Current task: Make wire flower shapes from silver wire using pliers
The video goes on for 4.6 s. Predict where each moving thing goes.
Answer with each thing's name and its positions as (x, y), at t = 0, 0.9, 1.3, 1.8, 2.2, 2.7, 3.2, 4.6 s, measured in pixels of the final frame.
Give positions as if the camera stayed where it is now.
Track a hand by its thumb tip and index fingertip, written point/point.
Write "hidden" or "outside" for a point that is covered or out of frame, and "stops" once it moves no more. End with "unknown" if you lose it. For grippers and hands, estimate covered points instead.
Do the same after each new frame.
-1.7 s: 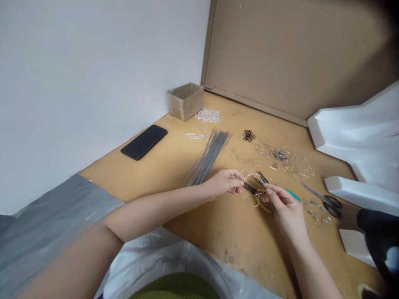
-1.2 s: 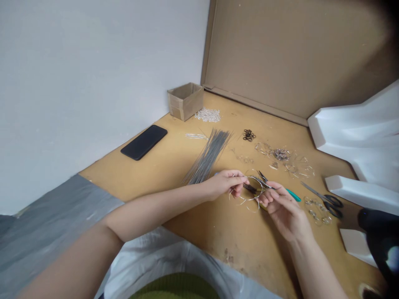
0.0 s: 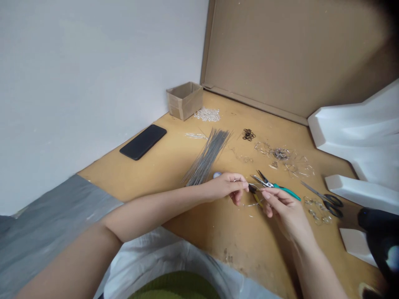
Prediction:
silver wire flower ring: (251, 195) (251, 202) (247, 197) (240, 211) (248, 214) (248, 215) (252, 208) (244, 204)
left hand: (252, 185)/(247, 191) (248, 186)/(245, 189) (247, 180)/(242, 183) (250, 193)/(249, 190) (251, 191)/(245, 194) (251, 194)/(239, 199) (249, 189)/(246, 191) (200, 130)/(202, 133)
right hand: (264, 193)/(261, 191) (261, 195)/(258, 186) (261, 192)/(258, 194) (254, 199)/(249, 198) (251, 198)/(245, 195) (247, 199)/(246, 203) (254, 198)/(251, 189) (255, 195)/(247, 189)

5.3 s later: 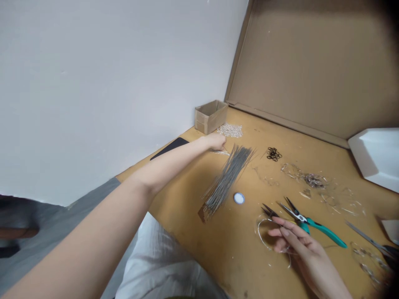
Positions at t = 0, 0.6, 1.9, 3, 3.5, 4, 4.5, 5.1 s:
left hand: (223, 150)/(221, 148) (220, 149)/(222, 149) (219, 141)/(223, 140) (214, 146)/(215, 148) (218, 148)/(221, 148) (217, 148)/(219, 147) (218, 148)/(219, 149) (221, 149)/(222, 149)

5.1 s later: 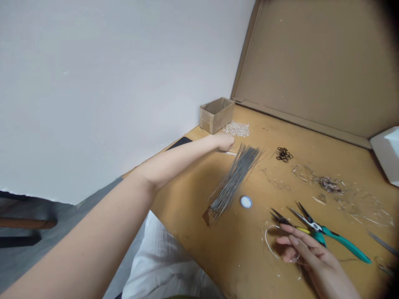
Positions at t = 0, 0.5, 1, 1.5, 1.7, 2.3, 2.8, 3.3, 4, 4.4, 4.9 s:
silver wire flower ring: (279, 243) (278, 243) (276, 254) (276, 261) (276, 265) stops
short thin silver wire: hidden hidden hidden hidden hidden hidden hidden hidden (292, 246) (292, 261) (292, 251)
left hand: (227, 149)/(228, 149) (223, 146)/(224, 145) (220, 148)/(222, 146) (222, 145)/(223, 144) (222, 144)/(223, 143) (223, 146)/(220, 145) (225, 144)/(225, 144) (307, 252)/(294, 241) (291, 239)/(291, 241) (292, 243)/(291, 245) (290, 245)/(288, 245)
right hand: (293, 236)/(281, 228) (292, 236)/(281, 227) (284, 241)/(273, 230) (284, 246)/(275, 235) (288, 246)/(279, 236) (290, 245)/(281, 235) (293, 243)/(285, 234) (301, 253)/(287, 246) (293, 251)/(289, 257) (290, 250)/(287, 260) (292, 254)/(291, 265)

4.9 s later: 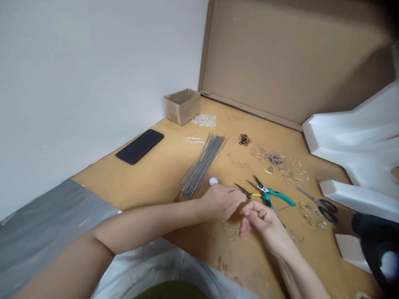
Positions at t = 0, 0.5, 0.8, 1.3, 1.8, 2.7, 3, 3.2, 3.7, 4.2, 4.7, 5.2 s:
short thin silver wire: (243, 206) (244, 206) (244, 205) (249, 200) (246, 198) (245, 199) (245, 198) (244, 199) (245, 202) (245, 202) (241, 198) (239, 194)
left hand: (241, 202)/(242, 204) (240, 200)/(245, 201) (241, 199)/(244, 199) (245, 202)/(245, 192) (247, 199)/(240, 202) (246, 195)/(242, 200) (245, 196)/(241, 202) (245, 197)/(240, 202) (244, 198)/(241, 204) (248, 201)/(241, 205) (244, 197)/(238, 197) (241, 194)/(237, 194)
right hand: (243, 208)/(243, 217) (244, 208)/(245, 216) (244, 207)/(245, 214) (252, 202)/(252, 208) (252, 203)/(250, 200) (248, 203)/(244, 207) (248, 201)/(243, 198) (248, 202)/(244, 204) (247, 204)/(244, 208) (247, 204)/(245, 208) (270, 204)/(272, 190) (273, 209)/(270, 189)

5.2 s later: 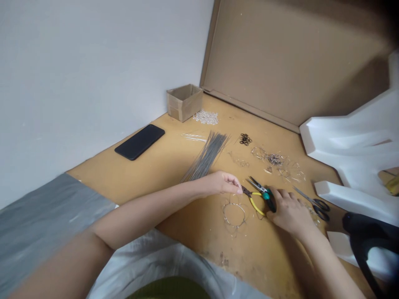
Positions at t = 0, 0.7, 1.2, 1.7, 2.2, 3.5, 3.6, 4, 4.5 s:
green-handled long-nose pliers: (267, 195) (274, 194) (270, 195) (272, 190) (271, 187) (269, 186) (270, 186) (271, 188) (267, 193)
short thin silver wire: (243, 194) (239, 185) (237, 189) (239, 185) (238, 178) (240, 179) (239, 178) (231, 171) (234, 188)
left hand: (245, 193)/(240, 193) (243, 183)/(235, 185) (241, 188)/(234, 188) (242, 184)/(235, 184) (240, 174)/(234, 176) (243, 179)/(239, 180) (241, 176)/(238, 178) (230, 168)/(228, 170) (233, 186)/(231, 187)
right hand: (271, 208)/(269, 188) (273, 197)/(272, 184) (278, 193)/(267, 185) (275, 191)/(271, 179) (271, 186)/(274, 177) (269, 188)/(271, 177) (269, 188)/(272, 177) (271, 189)/(274, 178) (272, 192)/(268, 180)

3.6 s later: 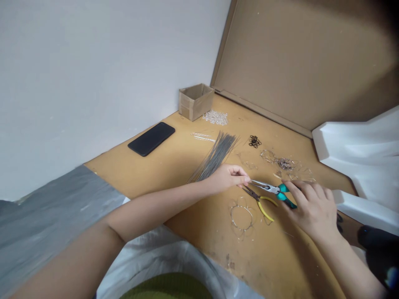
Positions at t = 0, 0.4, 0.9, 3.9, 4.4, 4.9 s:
green-handled long-nose pliers: (282, 192) (284, 194) (282, 199) hidden (285, 212) (288, 211)
short thin silver wire: (251, 181) (242, 173) (245, 191) (248, 199) stops
left hand: (252, 180)/(249, 181) (242, 170)/(239, 172) (245, 189)/(242, 190) (248, 196)/(247, 199) (246, 194)/(244, 200) (247, 194)/(247, 198)

